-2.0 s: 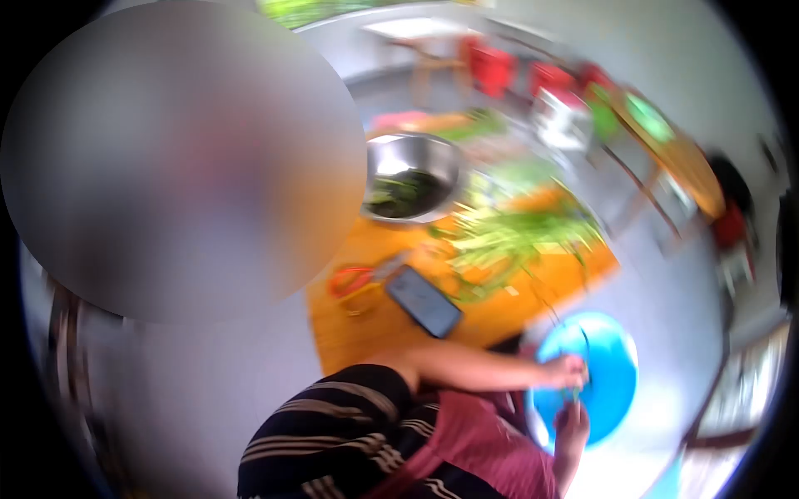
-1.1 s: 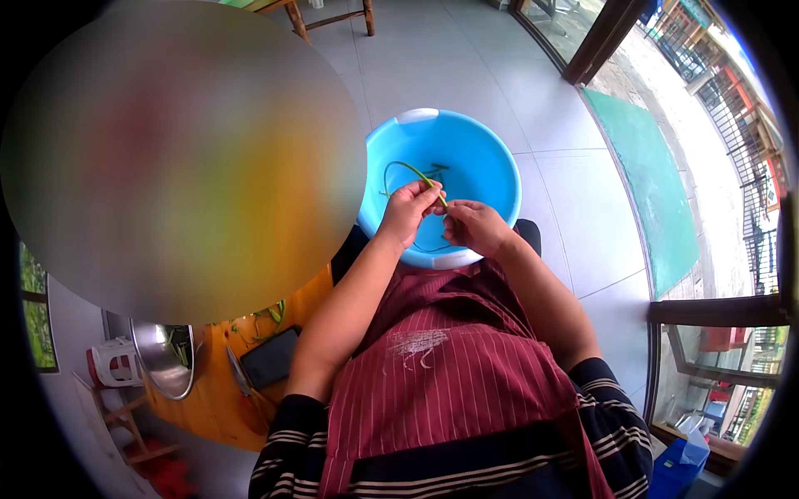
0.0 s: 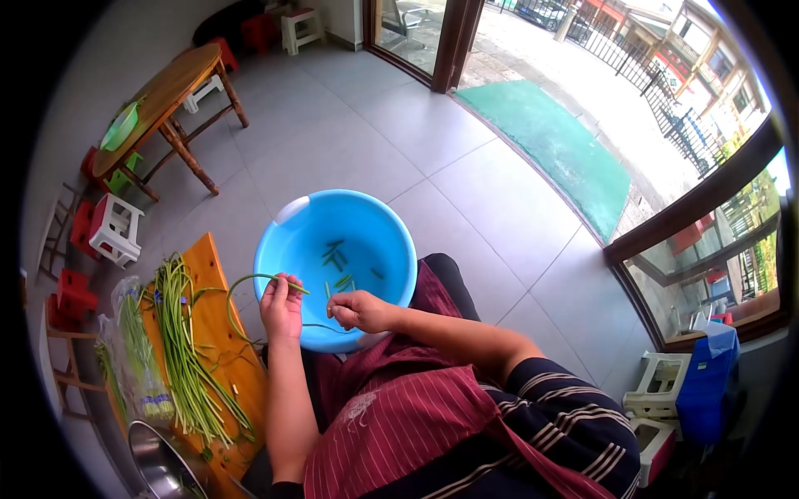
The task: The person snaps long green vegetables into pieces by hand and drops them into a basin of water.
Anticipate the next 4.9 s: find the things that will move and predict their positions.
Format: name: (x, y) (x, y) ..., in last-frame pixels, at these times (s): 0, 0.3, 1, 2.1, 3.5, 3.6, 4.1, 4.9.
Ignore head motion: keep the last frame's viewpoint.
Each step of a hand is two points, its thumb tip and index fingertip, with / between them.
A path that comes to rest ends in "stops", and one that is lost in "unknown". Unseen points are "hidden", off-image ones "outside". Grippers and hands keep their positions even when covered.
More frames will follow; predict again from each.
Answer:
long green garlic scape: (260, 276) (289, 271) (285, 275) (309, 278) (313, 285) (308, 284) (296, 287) (309, 282)
left hand: (282, 280)/(284, 277) (318, 287)/(324, 284) (305, 281)/(314, 279) (308, 281)/(317, 276) (304, 279)/(310, 277) (300, 278)/(305, 277) (338, 294)/(337, 290) (312, 282)/(319, 284)
right hand: (333, 311)/(331, 315) (331, 284)/(326, 295) (331, 294)/(322, 308) (339, 286)/(331, 294) (338, 293)/(331, 305) (337, 296)/(330, 308) (337, 293)/(339, 304) (337, 288)/(336, 299)

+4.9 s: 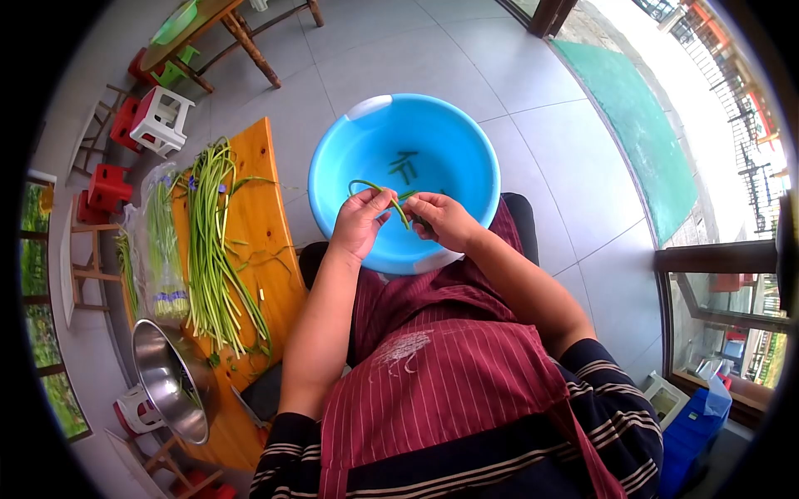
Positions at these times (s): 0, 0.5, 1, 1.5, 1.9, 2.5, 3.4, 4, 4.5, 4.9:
long green garlic scape: (378, 188) (367, 185) (375, 189) (355, 183) (370, 185) (368, 183) (358, 183) (402, 192) (401, 200) (408, 191)
left hand: (382, 190)/(389, 193) (379, 187)/(385, 183) (375, 186)/(384, 187) (355, 180)/(365, 181) (389, 192)/(397, 191) (369, 184)/(375, 177) (365, 185)/(370, 184) (414, 215)/(415, 212) (407, 209)/(407, 207) (405, 201)/(405, 205)
right hand: (409, 203)/(405, 214) (406, 214)/(403, 224) (411, 223)/(409, 229) (412, 213)/(405, 212) (414, 195)/(403, 201) (406, 208)/(401, 221) (412, 217)/(402, 217) (412, 201)/(411, 206) (414, 215)/(415, 221) (415, 213)/(413, 213)

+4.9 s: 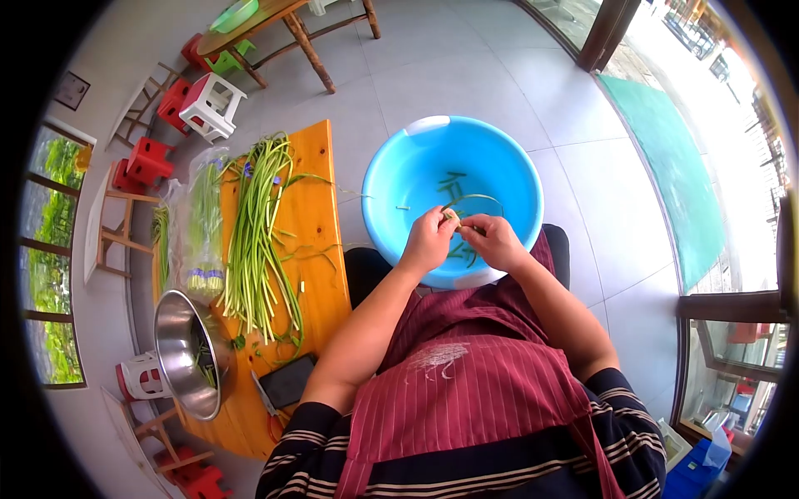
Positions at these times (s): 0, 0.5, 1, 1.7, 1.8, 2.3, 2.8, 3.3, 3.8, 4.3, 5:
long green garlic scape: (459, 210) (480, 208) (487, 211) (486, 214) (487, 215) (479, 214) (483, 219) (483, 219) (484, 213) (470, 195) (446, 227)
bunch of loose garlic scapes: (253, 240) (253, 240) (253, 240) (253, 240) (253, 240) (253, 240) (256, 233) (244, 226) (252, 217) (257, 226) (257, 226)
left hand: (455, 219)/(455, 222) (434, 206)/(436, 208) (270, 264)/(263, 271) (242, 325)/(242, 339) (242, 325)/(239, 342) (245, 249)/(208, 232) (268, 230)/(231, 216) (240, 217)/(225, 196) (263, 203)/(236, 192) (417, 200)/(413, 187) (429, 200)/(435, 208)
right hand: (463, 231)/(461, 231) (481, 208)/(474, 209) (491, 207)/(483, 210) (489, 211)/(481, 214) (491, 211)/(483, 214) (485, 211)/(476, 216) (488, 213)/(480, 217) (488, 213)/(480, 219) (490, 207)/(481, 212) (501, 189)/(493, 190) (458, 221)/(444, 231)

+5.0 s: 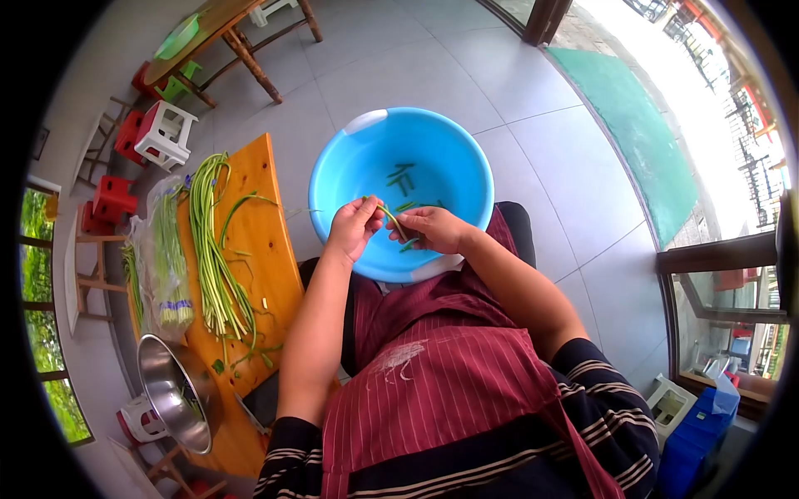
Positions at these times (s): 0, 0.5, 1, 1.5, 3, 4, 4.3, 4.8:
long green garlic scape: (392, 221) (382, 208) (398, 218) (411, 225) (390, 208) (331, 199) (386, 211) (386, 209)
left hand: (371, 196)/(378, 203) (369, 197)/(372, 197) (401, 220)/(402, 214) (420, 237)/(421, 231) (390, 214)/(389, 207) (322, 191)/(328, 191) (377, 199)/(383, 202) (373, 201)/(375, 198)
right hand: (403, 213)/(391, 225) (394, 220)/(392, 231) (395, 217)/(395, 226) (405, 220)/(402, 227) (395, 204)/(391, 210) (396, 246)/(390, 247) (398, 201)/(387, 211) (398, 220)/(394, 229)

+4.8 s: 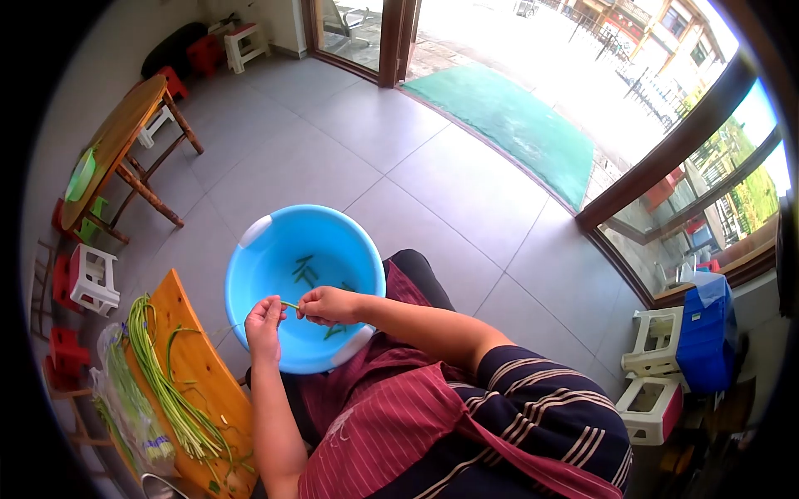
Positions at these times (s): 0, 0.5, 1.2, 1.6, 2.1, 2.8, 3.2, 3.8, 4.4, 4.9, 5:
long green garlic scape: (288, 304) (291, 309) (272, 307) hidden hidden hidden hidden hidden hidden hidden hidden
long green garlic scape: hidden hidden hidden hidden hidden hidden hidden (126, 435) (219, 336) (224, 318) (223, 318)
left hand: (276, 302)/(277, 298) (285, 308)/(284, 306) (257, 304)/(259, 303) (267, 306)/(263, 296) (258, 302)/(261, 301) (323, 328)/(319, 326) (181, 377)/(179, 381) (102, 423)/(107, 423) (221, 338)/(229, 332) (270, 325)/(274, 318) (274, 325)/(277, 319)
right hand: (302, 311)/(302, 320) (302, 314)/(303, 321) (299, 322)/(298, 326) (314, 273)/(305, 262) (353, 264)/(354, 260) (344, 271)/(346, 266) (379, 242)/(374, 242) (378, 235)/(369, 230) (286, 329)/(281, 339) (304, 337)/(305, 343) (304, 335)/(305, 342)

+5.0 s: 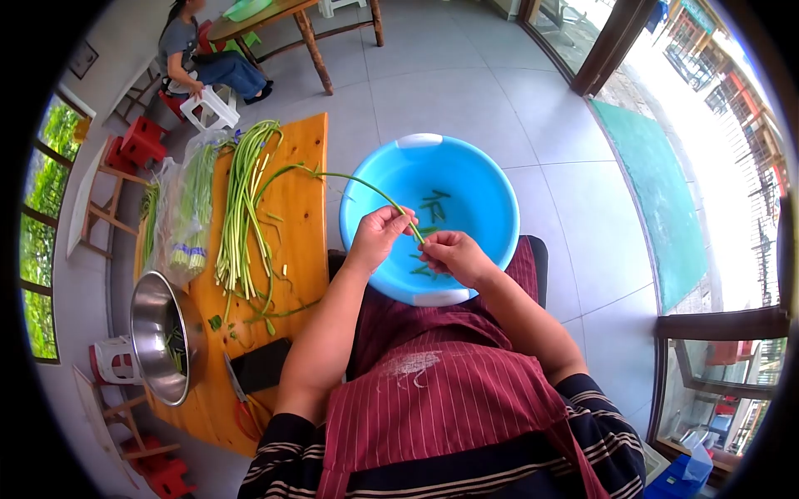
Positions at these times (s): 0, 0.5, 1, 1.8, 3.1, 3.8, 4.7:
long green garlic scape: (362, 181) (358, 236) (362, 202) (341, 212) (356, 199) (414, 189) (413, 181)
left hand: (408, 217)/(412, 214) (423, 225)/(423, 222) (409, 213)/(410, 214) (396, 211)/(399, 212) (415, 223)/(418, 223) (430, 224)/(433, 226) (434, 226)/(432, 222)
right hand: (426, 244)/(421, 250) (433, 242)/(432, 245) (426, 240)/(426, 240) (420, 235)/(418, 233) (393, 228)/(393, 224) (441, 238)/(433, 246) (432, 231)/(428, 242)

